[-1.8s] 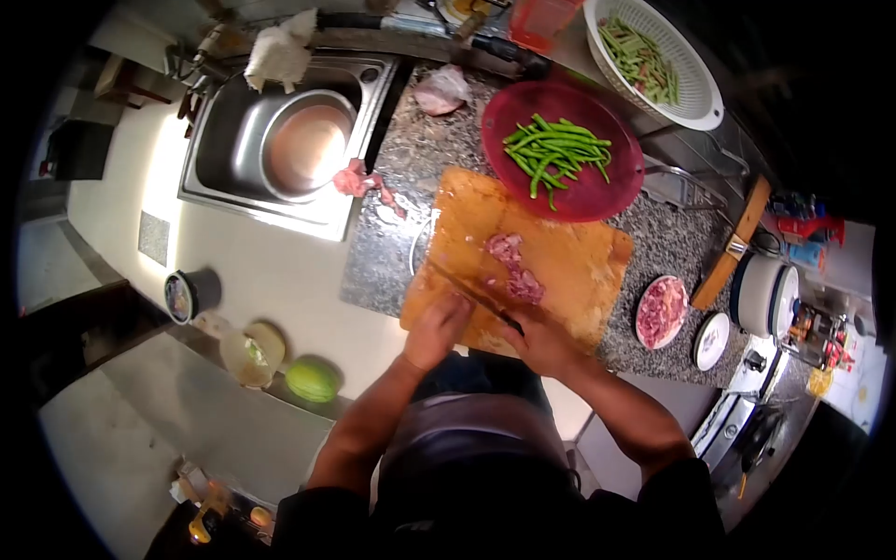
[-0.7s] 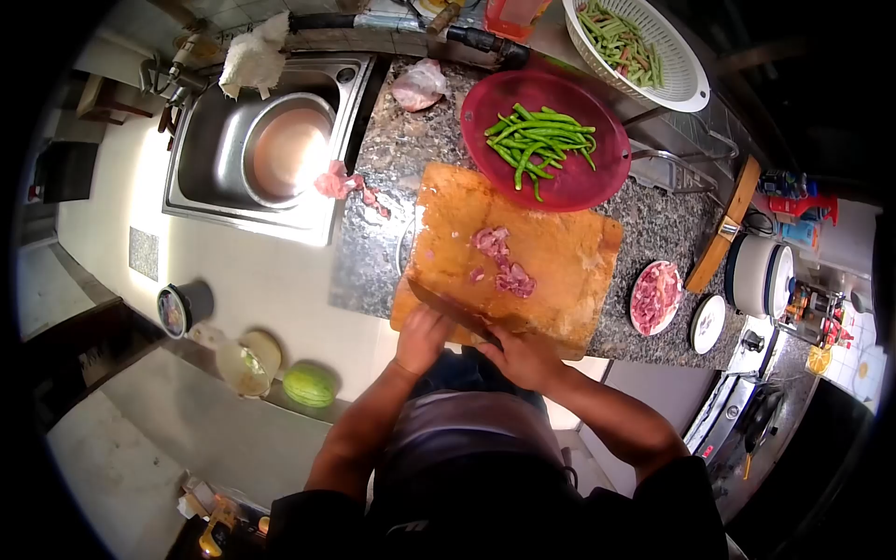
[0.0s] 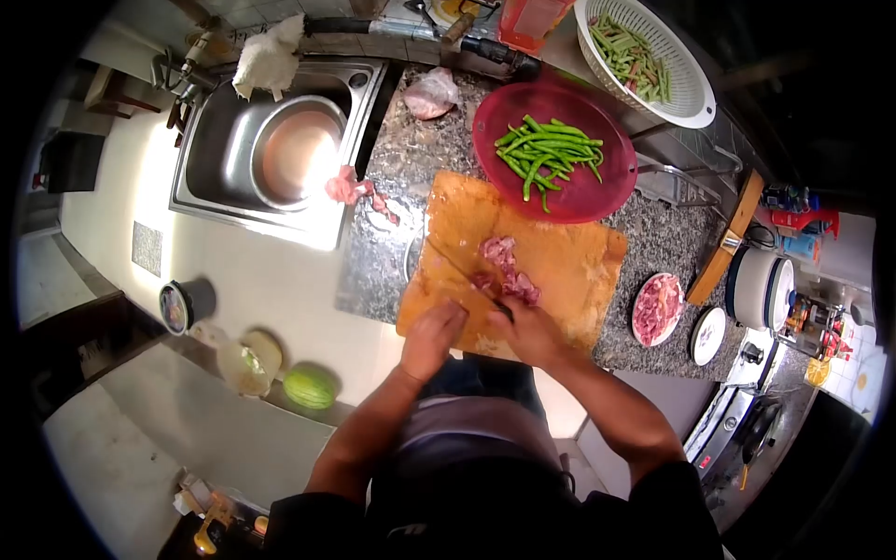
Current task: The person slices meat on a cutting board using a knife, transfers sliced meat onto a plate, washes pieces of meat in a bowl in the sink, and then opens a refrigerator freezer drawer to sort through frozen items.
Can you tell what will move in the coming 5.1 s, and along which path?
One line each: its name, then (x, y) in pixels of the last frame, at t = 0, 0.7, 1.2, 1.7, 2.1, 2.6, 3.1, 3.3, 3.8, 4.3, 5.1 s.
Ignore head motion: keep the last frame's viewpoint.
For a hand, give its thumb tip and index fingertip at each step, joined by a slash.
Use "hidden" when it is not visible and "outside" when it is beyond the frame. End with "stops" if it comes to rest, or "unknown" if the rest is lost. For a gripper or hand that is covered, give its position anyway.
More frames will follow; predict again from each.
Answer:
cleaver with black handle: (469, 279) (482, 310) (469, 296) (475, 312) (451, 271) (481, 317) (454, 268) (488, 296) (469, 307) (456, 267) (543, 296)
pile of sliced meat: (507, 270) (507, 270) (507, 270) (507, 270) (507, 270) (507, 270) (507, 270) (507, 270) (507, 270) (507, 270) (497, 255)
left hand: (455, 326)/(461, 312) (460, 329)/(468, 314) (459, 326)/(465, 314) (459, 327)/(467, 312) (459, 331)/(467, 319) (459, 325)/(467, 311) (459, 327)/(466, 315) (453, 328)/(459, 317) (453, 329)/(464, 316) (450, 329)/(459, 322) (500, 272)/(507, 270)
right hand: (484, 314)/(492, 297) (501, 347)/(510, 331) (489, 338)/(499, 320) (495, 351)/(506, 338) (467, 306)/(476, 293) (491, 351)/(500, 336) (472, 306)/(482, 296) (502, 329)/(508, 318) (481, 351)/(493, 348) (463, 306)/(474, 297) (545, 323)/(519, 340)

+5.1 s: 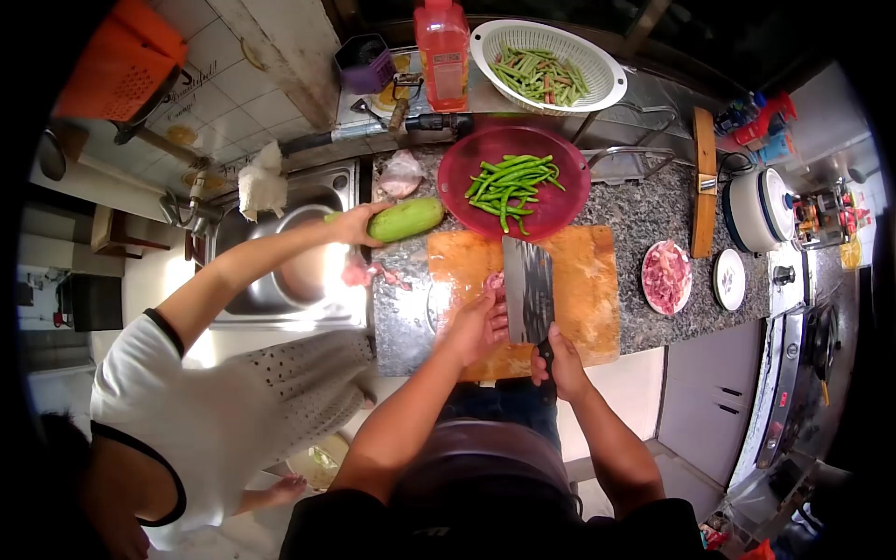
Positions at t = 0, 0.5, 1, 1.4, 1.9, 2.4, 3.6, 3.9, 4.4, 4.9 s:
cleaver with black handle: (529, 297) (576, 318) (520, 318) (511, 313) (622, 308) (720, 312) (555, 298) (553, 303) (553, 303) hidden
pile of sliced meat: (494, 284) (510, 300) (521, 301) (579, 291) (640, 279) (688, 269) hidden hidden hidden hidden
clump of fatty meat scraps: (358, 273) (358, 273) (358, 273) (358, 273) (358, 273) (358, 273) (282, 275) (205, 301) (107, 334) (82, 315)
left hand: (502, 297)/(507, 294) (495, 327)/(486, 273) (529, 303)/(521, 275) (513, 291)/(508, 277) (641, 274)/(634, 259) (689, 296)/(695, 277) (277, 270)/(287, 266) (200, 293)/(212, 293) (100, 333)/(104, 330) (78, 319)/(77, 312)
right hand: (553, 324)/(537, 348) (595, 342)/(579, 363) (526, 343)/(515, 362) (518, 349)/(514, 362) (637, 339)/(625, 339) (720, 334)/(716, 338) (566, 355)/(578, 333) (401, 371)/(403, 352) (212, 358)/(215, 347) (131, 306)/(136, 302)

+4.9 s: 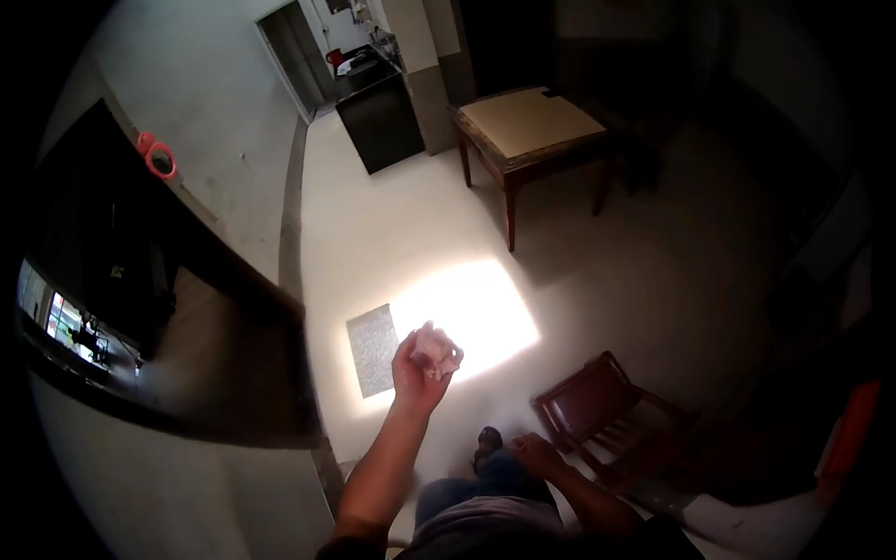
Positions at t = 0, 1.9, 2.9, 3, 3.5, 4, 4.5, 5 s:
clump of fatty meat scraps: (435, 351) hidden (659, 40) (658, 38) (654, 32) (663, 33) stops
silver middle refrigerator door: hidden (695, 53) (695, 53) (695, 53) (693, 51) (707, 62) stops

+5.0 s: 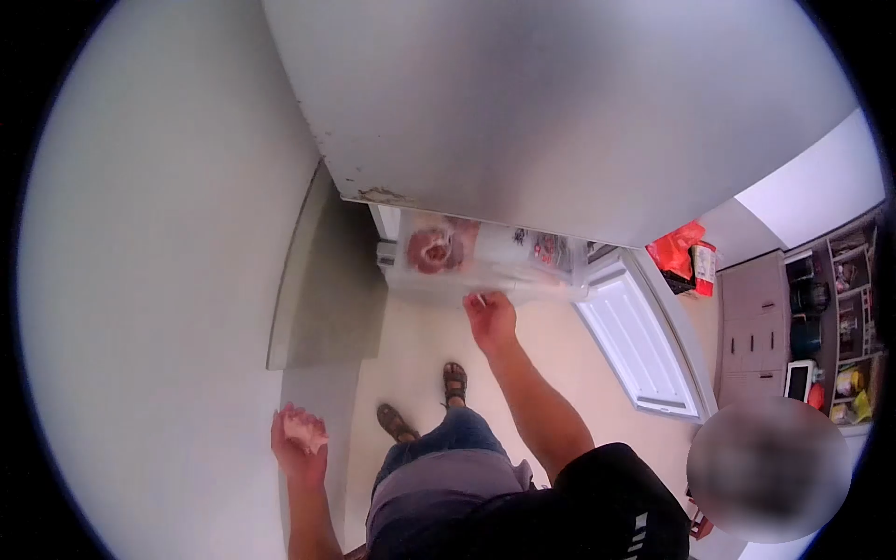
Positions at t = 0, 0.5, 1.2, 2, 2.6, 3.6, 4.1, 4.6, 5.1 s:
clump of fatty meat scraps: (305, 431) (312, 420) (308, 440) (325, 431) (343, 423) (341, 434) (335, 434) (333, 427) (360, 394)
clear freezer drawer with plastic bags and bottles: hidden hidden hidden hidden hidden (469, 218) (479, 229) (474, 266) (468, 269)
left hand: (276, 412)/(286, 408) (285, 400)/(297, 395) (284, 419)/(296, 415) (307, 410)/(319, 409) (322, 402)/(335, 400) (320, 419)/(331, 418) (312, 415)/(325, 412) (311, 405)/(324, 403) (338, 370)/(353, 370)
right hand: (488, 293)/(489, 292) (483, 320)/(476, 315) (452, 235)/(454, 217) (474, 347)/(482, 335) (501, 238)/(500, 228) (489, 228)/(486, 228) (481, 247)/(481, 244) (474, 314)/(465, 308) (484, 226)/(488, 218)

